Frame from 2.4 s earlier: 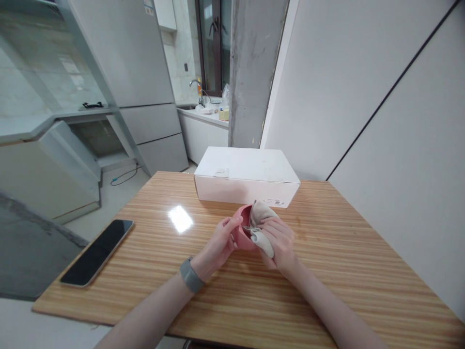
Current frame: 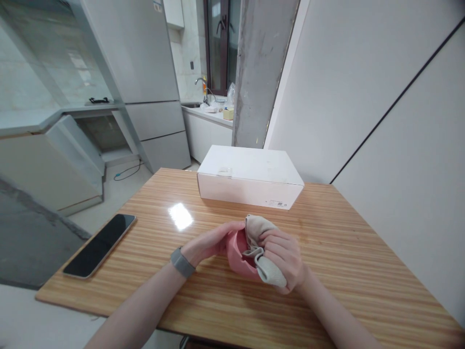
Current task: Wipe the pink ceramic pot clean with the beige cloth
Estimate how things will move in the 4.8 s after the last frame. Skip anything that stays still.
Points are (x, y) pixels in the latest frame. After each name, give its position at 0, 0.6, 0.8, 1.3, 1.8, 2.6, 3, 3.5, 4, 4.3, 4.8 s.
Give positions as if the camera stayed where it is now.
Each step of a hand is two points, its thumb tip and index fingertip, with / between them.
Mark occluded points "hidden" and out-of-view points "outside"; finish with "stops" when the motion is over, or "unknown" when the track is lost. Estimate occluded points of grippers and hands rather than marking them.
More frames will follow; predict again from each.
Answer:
pink ceramic pot: (243, 254) (247, 232) (250, 240) (245, 234) (241, 247) (244, 232) (241, 251) (245, 228) (245, 246) (247, 236) (246, 245)
beige cloth: (262, 247) (266, 228) (269, 233) (262, 229) (259, 246) (260, 231) (260, 246) (260, 227) (263, 239) (264, 230) (265, 242)
left hand: (244, 224)/(247, 234) (245, 218)/(257, 219) (239, 213)/(256, 228) (245, 221)/(246, 228) (242, 215)/(254, 227) (242, 217)/(250, 221) (245, 224)/(247, 236) (244, 220)/(241, 226) (246, 222)/(256, 226) (247, 222)/(254, 223) (243, 217)/(257, 224)
right hand: (268, 277)/(263, 272) (263, 249)/(259, 248) (271, 255)/(264, 254) (258, 248)/(258, 253) (259, 273)/(257, 269) (253, 250)/(252, 252) (259, 270)/(261, 270) (253, 246)/(254, 250) (263, 260)/(264, 261) (261, 246)/(260, 253) (265, 265)/(265, 265)

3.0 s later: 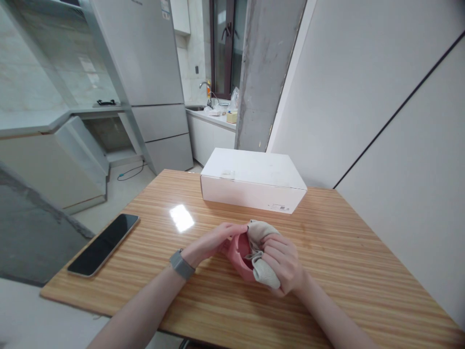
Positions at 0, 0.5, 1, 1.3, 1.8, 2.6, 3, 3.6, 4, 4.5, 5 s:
pink ceramic pot: (243, 254) (247, 232) (246, 249) (248, 240) (248, 249) (246, 246) (249, 243) (247, 245) (250, 237) (246, 246) (249, 239)
beige cloth: (262, 250) (262, 231) (265, 243) (266, 233) (267, 246) (265, 242) (269, 241) (265, 240) (267, 235) (265, 242) (269, 238)
left hand: (247, 227)/(249, 239) (246, 224)/(242, 229) (248, 225)/(258, 230) (249, 226)/(256, 227) (245, 220)/(259, 227) (246, 224)/(251, 232) (244, 221)/(255, 235) (247, 226)/(252, 236) (250, 228)/(254, 232) (248, 227)/(248, 239) (246, 222)/(253, 229)
right hand: (261, 274)/(262, 274) (255, 250)/(255, 254) (264, 264)/(265, 265) (262, 250)/(262, 256) (267, 269)/(266, 269) (262, 261)/(264, 268) (265, 260)/(265, 265) (262, 257)/(263, 264) (261, 253)/(261, 260) (264, 261)/(265, 266) (264, 257)/(261, 260)

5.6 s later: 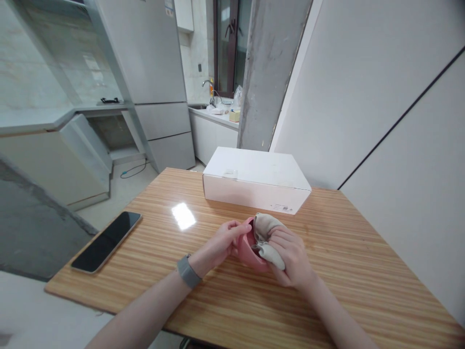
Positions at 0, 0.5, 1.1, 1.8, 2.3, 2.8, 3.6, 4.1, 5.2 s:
pink ceramic pot: (251, 247) (250, 242) (247, 237) (240, 251) (247, 239) (246, 244) (247, 248) (252, 228) (251, 229)
beige cloth: (268, 238) (269, 242) (264, 231) (258, 242) (264, 231) (264, 233) (264, 235) (287, 223) (280, 221)
left hand: (251, 226)/(245, 233) (247, 221)/(260, 227) (252, 226)/(249, 229) (249, 224)/(255, 233) (250, 224)/(259, 222) (254, 228)/(260, 229) (252, 225)/(259, 232) (240, 215)/(244, 220) (239, 215)/(248, 216)
right hand: (266, 256)/(269, 263) (263, 260)/(264, 266) (259, 247)/(255, 249) (257, 270)/(244, 257) (254, 250)/(246, 236) (258, 251)/(246, 242) (261, 258)/(247, 242) (300, 219)/(292, 215) (275, 220)/(269, 213)

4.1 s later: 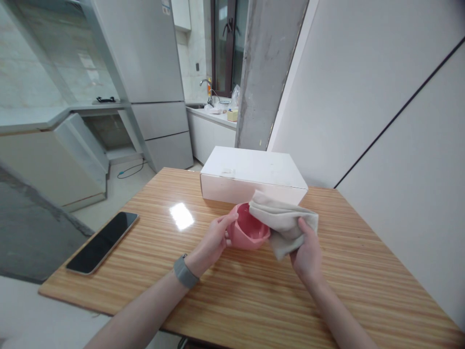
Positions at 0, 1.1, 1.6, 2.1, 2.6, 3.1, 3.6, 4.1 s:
pink ceramic pot: (249, 227) (248, 227) (257, 235) (255, 232) (262, 237) (256, 232) (259, 238) (256, 239)
beige cloth: (284, 221) (277, 219) (280, 218) (277, 216) (280, 214) (279, 215) (277, 214) (274, 214)
left hand: (237, 213)/(242, 219) (237, 214)/(246, 215) (249, 224)/(254, 231) (242, 220)/(247, 226) (243, 219)/(250, 235) (241, 220)/(249, 228) (250, 229)/(255, 233) (243, 224)/(253, 222)
right hand: (297, 217)/(289, 214) (273, 219)/(266, 212) (278, 216)/(272, 215) (276, 217)/(270, 211) (281, 214)/(270, 213) (277, 217)/(271, 213) (278, 217)/(270, 214) (277, 219)/(266, 215)

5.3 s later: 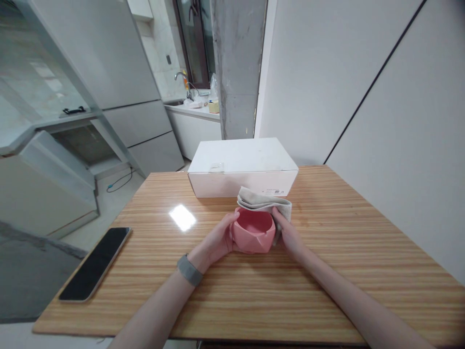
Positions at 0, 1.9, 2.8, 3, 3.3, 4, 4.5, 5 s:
left hand: (239, 214)/(249, 214) (239, 215)/(245, 209) (249, 226)/(244, 204) (238, 212)/(247, 208) (241, 221)/(251, 212) (244, 220)/(239, 201) (236, 213)/(241, 208) (241, 214)/(244, 209)

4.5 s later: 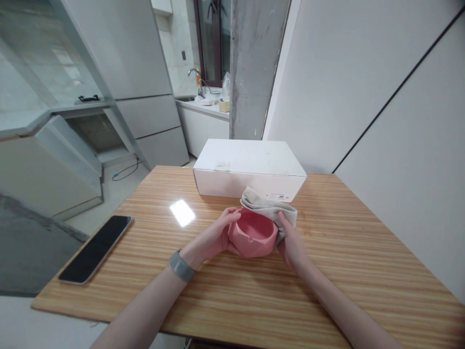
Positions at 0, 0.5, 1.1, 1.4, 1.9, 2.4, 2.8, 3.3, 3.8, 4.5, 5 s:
pink ceramic pot: (254, 234) (255, 226) (257, 226) (257, 231) (254, 223) (253, 227) (248, 233) (257, 226) (258, 239) (257, 231) (253, 223)
left hand: (239, 214)/(244, 210) (244, 216)/(247, 211) (238, 209)/(249, 216) (246, 221)/(252, 215) (244, 212)/(244, 206) (238, 210)/(245, 215) (238, 219)/(241, 213) (248, 220)/(240, 214) (243, 221)/(250, 228) (240, 212)/(250, 222) (243, 220)/(241, 214)

